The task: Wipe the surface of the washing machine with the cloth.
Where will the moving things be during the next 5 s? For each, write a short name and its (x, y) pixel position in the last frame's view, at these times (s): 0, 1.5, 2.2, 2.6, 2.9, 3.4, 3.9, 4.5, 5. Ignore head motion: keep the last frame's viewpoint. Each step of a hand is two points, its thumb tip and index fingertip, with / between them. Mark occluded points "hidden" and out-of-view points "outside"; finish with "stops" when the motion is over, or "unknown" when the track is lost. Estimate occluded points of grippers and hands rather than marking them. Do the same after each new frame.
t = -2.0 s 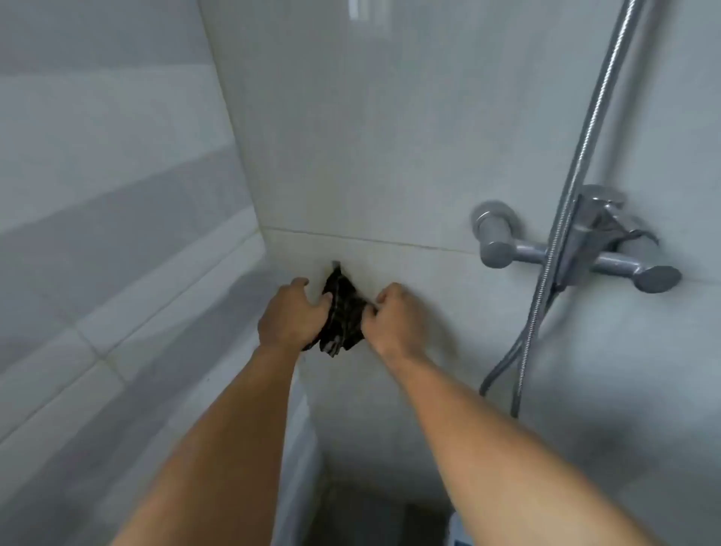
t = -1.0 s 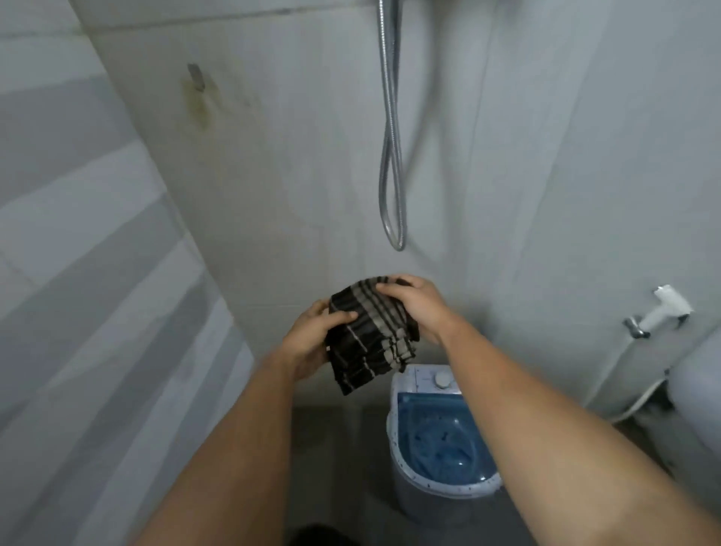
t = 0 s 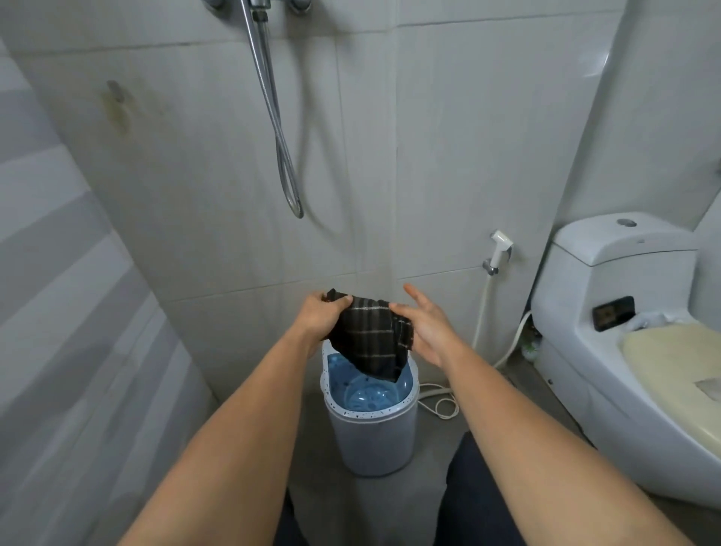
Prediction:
dark plaid cloth: (370, 334) (375, 342) (347, 346) (345, 345) (342, 328) (335, 325) (328, 333) (343, 322) (344, 325)
left hand: (351, 298)/(343, 302) (356, 345)/(356, 321) (320, 326)/(332, 328) (319, 334)/(319, 336) (316, 365)/(311, 368) (323, 376)/(329, 374) (320, 383)/(325, 376) stops
right hand: (387, 310)/(400, 286) (373, 319)/(371, 327) (345, 347)/(343, 343) (344, 337)/(344, 346) (344, 325)/(342, 320) (338, 331)/(338, 319) (338, 345)/(330, 332) (347, 330)/(345, 321) (351, 334)/(348, 324)

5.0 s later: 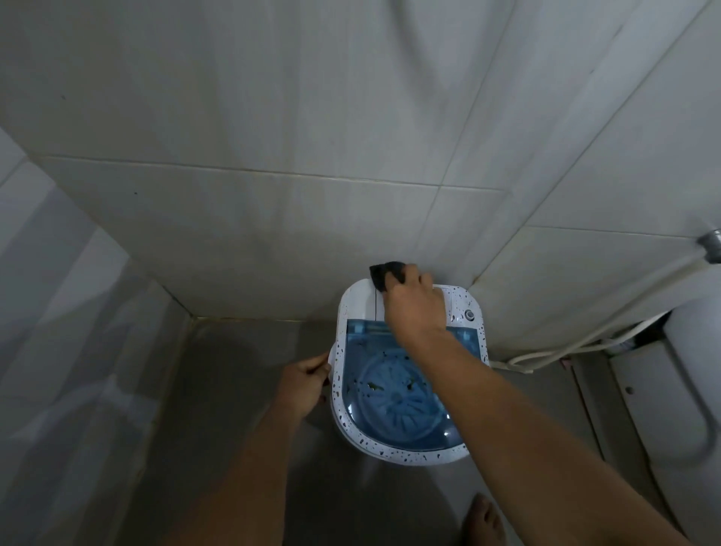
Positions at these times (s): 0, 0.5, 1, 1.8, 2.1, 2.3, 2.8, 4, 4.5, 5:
dark plaid cloth: (388, 275) (380, 284) (343, 281) (402, 252) (442, 306) (447, 293) (438, 316) (464, 284) stops
left hand: (328, 367)/(333, 353) (327, 367)/(333, 354) (328, 367)/(336, 354) (329, 366)/(331, 354) (330, 366)/(331, 354) (330, 366)/(331, 354) (330, 366)/(332, 356) (328, 366)/(331, 369) stops
right hand: (396, 297)/(394, 275) (395, 315)/(391, 286) (357, 305)/(346, 283) (409, 265)/(409, 254) (442, 334)/(442, 311) (456, 317)/(453, 296) (448, 344)/(444, 320) (474, 298)/(472, 281) (472, 311)/(470, 287) (470, 310)/(468, 286)

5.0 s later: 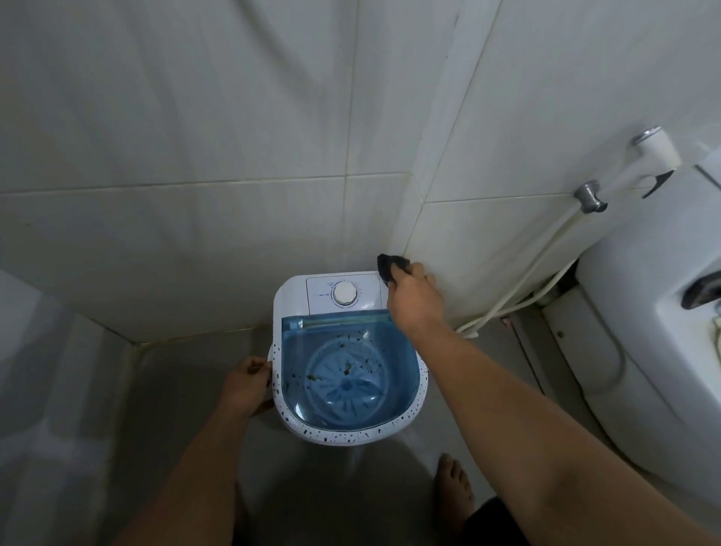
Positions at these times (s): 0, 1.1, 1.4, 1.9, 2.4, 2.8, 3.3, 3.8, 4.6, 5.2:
dark plaid cloth: (392, 267) (410, 289) (420, 334) (427, 338) (417, 402) (348, 432) (286, 427) (268, 353) (264, 300) (261, 312)
left hand: (270, 366)/(274, 368) (274, 371)/(274, 368) (272, 371)/(274, 366) (270, 367)/(273, 366) (271, 367)/(271, 365) (270, 368)/(271, 367) (256, 347)/(277, 367) (223, 336)/(273, 368) (217, 334)/(275, 370) (214, 339)/(267, 372)
right hand: (397, 288)/(394, 266) (412, 303)/(414, 286) (419, 353)/(421, 331) (421, 349)/(423, 332) (418, 436)/(418, 405) (372, 467)/(351, 437) (307, 468)/(287, 435) (293, 380)/(271, 354) (285, 315)/(269, 298) (284, 337)/(269, 316)

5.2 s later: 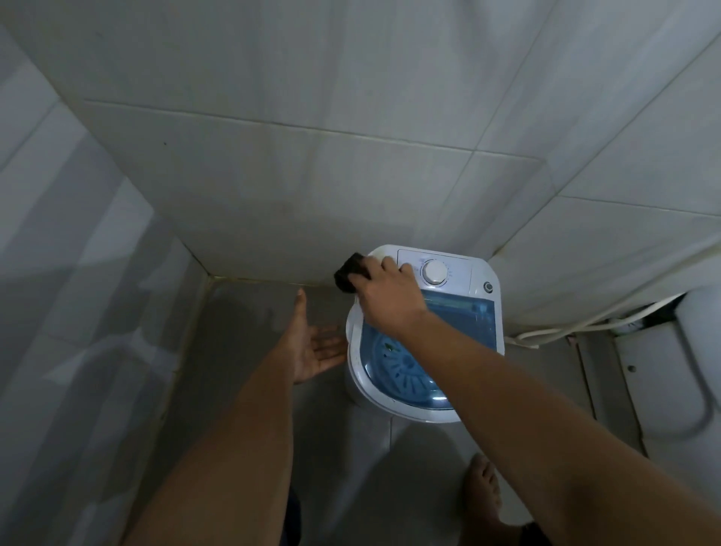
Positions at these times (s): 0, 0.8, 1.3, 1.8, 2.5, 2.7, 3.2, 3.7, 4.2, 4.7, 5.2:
dark plaid cloth: (351, 272) (341, 313) (332, 338) (340, 352) (370, 267) (353, 329) (378, 320) (443, 307) (468, 333) (495, 349) (511, 356)
left hand: (308, 287)/(342, 330) (305, 285)/(339, 326) (304, 286)/(343, 322) (309, 288)/(354, 328) (350, 334)/(357, 330) (348, 330)/(356, 331) (355, 328)/(353, 328) stops
right hand: (369, 301)/(357, 277) (352, 305)/(347, 292) (345, 330)/(345, 321) (372, 366)/(350, 356) (395, 288)/(373, 267) (382, 350)/(359, 329) (403, 348)/(386, 318) (456, 341)/(453, 312) (471, 369)/(474, 339) (494, 381)/(502, 352) (512, 378)/(523, 352)

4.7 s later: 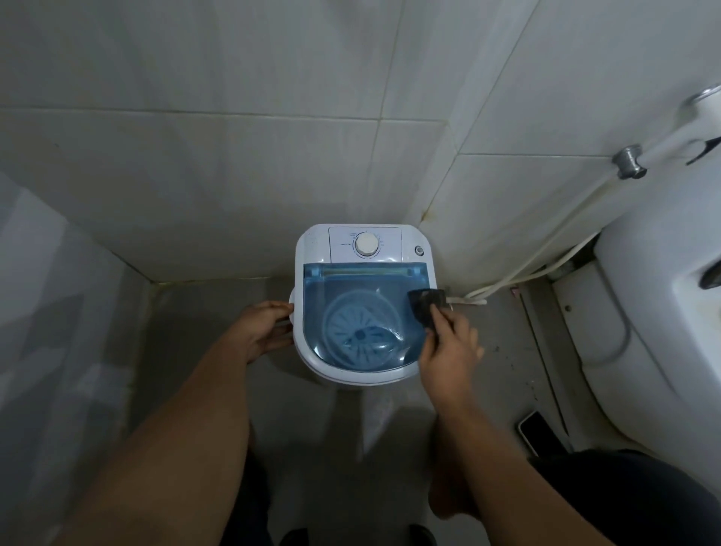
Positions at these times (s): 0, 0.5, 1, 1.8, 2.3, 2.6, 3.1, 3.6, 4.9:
dark plaid cloth: (427, 306) (442, 310) (363, 366) (335, 364) (284, 298) (322, 219) (298, 219) (282, 268) (298, 258)
left hand: (296, 309)/(296, 309) (296, 310)/(296, 309) (296, 310)/(295, 310) (281, 288)/(298, 310) (269, 307)/(287, 314) (291, 314)/(290, 314) (293, 314)/(292, 314) (293, 312)/(291, 313) (274, 315)/(288, 317)
right hand: (430, 335)/(434, 307) (445, 330)/(452, 304) (373, 408)/(369, 369) (342, 406)/(340, 363) (291, 317)/(295, 284) (335, 245)/(331, 214) (319, 230)/(302, 211) (305, 272)/(283, 267) (316, 271)/(302, 264)

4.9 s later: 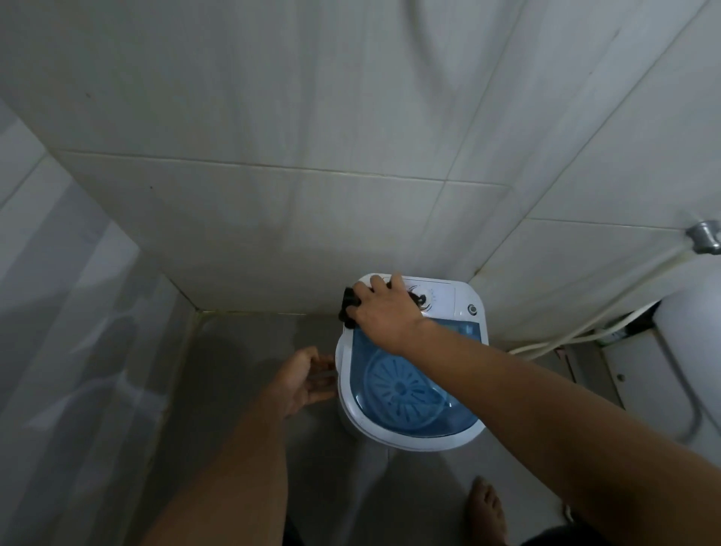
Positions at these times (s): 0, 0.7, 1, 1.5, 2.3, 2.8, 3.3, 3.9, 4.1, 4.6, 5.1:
dark plaid cloth: (353, 306) (326, 345) (370, 256) (367, 252) (309, 343) (335, 319) (419, 339) (352, 393) (366, 424) (371, 478) (342, 415)
left hand: (324, 362)/(337, 365) (300, 317)/(346, 357) (298, 317)/(346, 366) (297, 318)/(344, 367) (278, 319)/(326, 359) (263, 316)/(302, 348) (312, 329)/(335, 358) (318, 325)/(350, 368) (317, 322)/(346, 369) (315, 323)/(344, 367) (310, 321)/(345, 370)
right hand: (370, 321)/(355, 312) (355, 355)/(330, 336) (384, 274)/(376, 252) (384, 275)/(378, 250) (337, 343)/(310, 325) (354, 346)/(336, 326) (454, 362)/(437, 333) (374, 432)/(355, 396) (401, 446)/(371, 419) (384, 508)/(368, 498) (367, 441)/(339, 423)

